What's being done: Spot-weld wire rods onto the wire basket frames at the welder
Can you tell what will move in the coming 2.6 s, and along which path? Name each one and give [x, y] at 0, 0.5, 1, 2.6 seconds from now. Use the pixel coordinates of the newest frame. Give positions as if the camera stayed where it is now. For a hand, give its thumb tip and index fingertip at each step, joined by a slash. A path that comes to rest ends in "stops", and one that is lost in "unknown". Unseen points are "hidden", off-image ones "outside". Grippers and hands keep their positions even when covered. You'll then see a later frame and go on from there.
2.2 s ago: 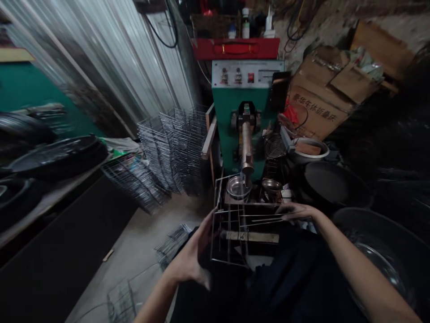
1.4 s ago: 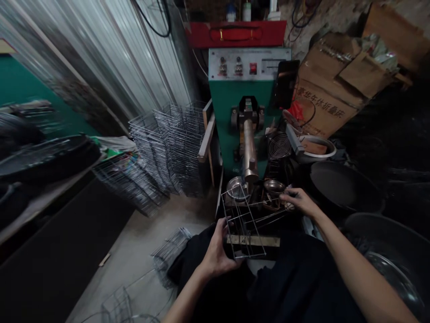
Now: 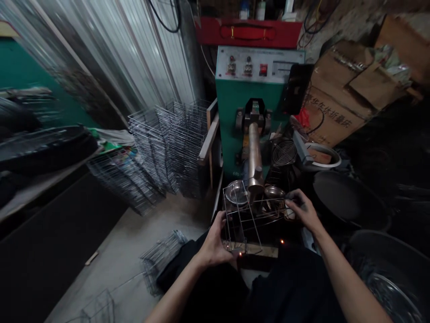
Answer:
wire basket frame: [243, 220] [242, 222] [242, 217] outside
left hand: [239, 251]/[231, 211] [238, 251]/[232, 215] [238, 243]/[230, 208] outside
right hand: [285, 201]/[288, 203] [275, 203]/[280, 209] [270, 198]/[276, 204] [309, 243]/[298, 235]

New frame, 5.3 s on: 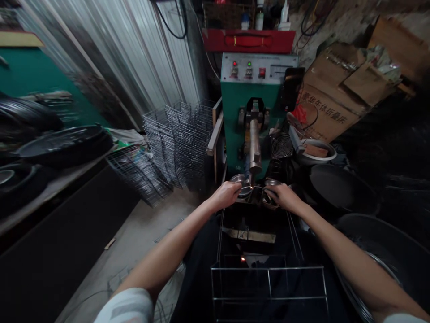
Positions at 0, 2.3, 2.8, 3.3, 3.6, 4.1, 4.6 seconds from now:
wire basket frame: [267, 283] [257, 237] [247, 221] [232, 213] [230, 213] [232, 210] [227, 208]
left hand: [240, 189]/[238, 195] [246, 304]/[236, 240] [247, 270]/[231, 216] [236, 246]/[221, 211] [231, 242]/[218, 210] [231, 239]/[221, 207] [226, 235]/[217, 205]

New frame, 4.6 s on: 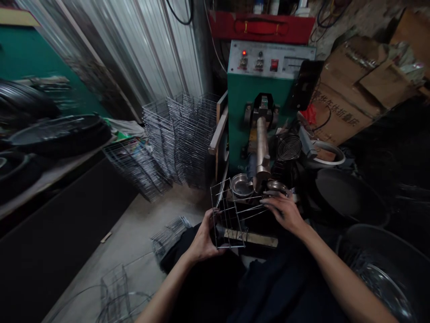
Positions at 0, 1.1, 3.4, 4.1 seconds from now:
wire basket frame: [228, 215] [223, 207] stops
left hand: [225, 245]/[218, 211] [223, 233]/[216, 201] [226, 230]/[213, 199] [226, 229]/[212, 200]
right hand: [267, 205]/[259, 202] [262, 194]/[261, 194] unknown

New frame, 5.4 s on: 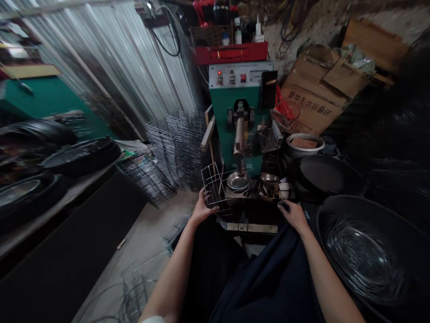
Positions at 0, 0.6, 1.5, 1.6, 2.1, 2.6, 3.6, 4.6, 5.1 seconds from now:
right hand: [279, 206]/[277, 206] [277, 206]/[276, 206] [277, 207]/[276, 205] [277, 207]/[275, 205] [276, 208]/[275, 205] [277, 207]/[275, 204] [278, 206]/[276, 202] [280, 206]/[277, 203] [288, 213]/[284, 211]

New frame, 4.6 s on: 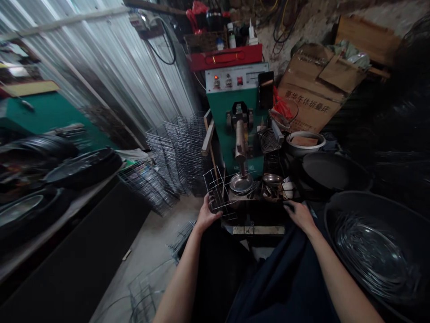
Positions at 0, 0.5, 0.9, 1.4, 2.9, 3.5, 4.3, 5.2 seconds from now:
wire basket frame: [219, 192] [218, 193] [217, 200] [207, 182] [204, 174] [199, 172] [199, 168] [200, 161]
left hand: [223, 211]/[212, 192] [222, 211]/[212, 192] [214, 216]/[207, 196] [204, 196]/[196, 176] [200, 180]/[191, 160] [196, 175]/[187, 158] [193, 171]/[186, 154] [195, 165]/[189, 150]
right hand: [286, 207]/[282, 203] [295, 213]/[290, 211] [269, 215]/[260, 212] [257, 199]/[246, 194] [252, 189]/[243, 187] [250, 186]/[241, 185] [251, 182]/[241, 182] [253, 177]/[247, 176]

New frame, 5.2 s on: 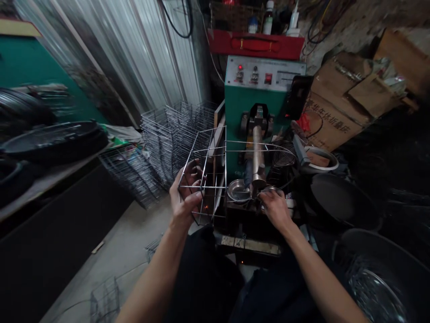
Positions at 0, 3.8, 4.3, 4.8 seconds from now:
wire basket frame: [207, 175] hidden hidden [245, 221]
curved wire rod: hidden hidden outside [382, 230]
right hand: [264, 201]/[257, 198] [358, 302]/[367, 303] outside [400, 232]/[389, 236]

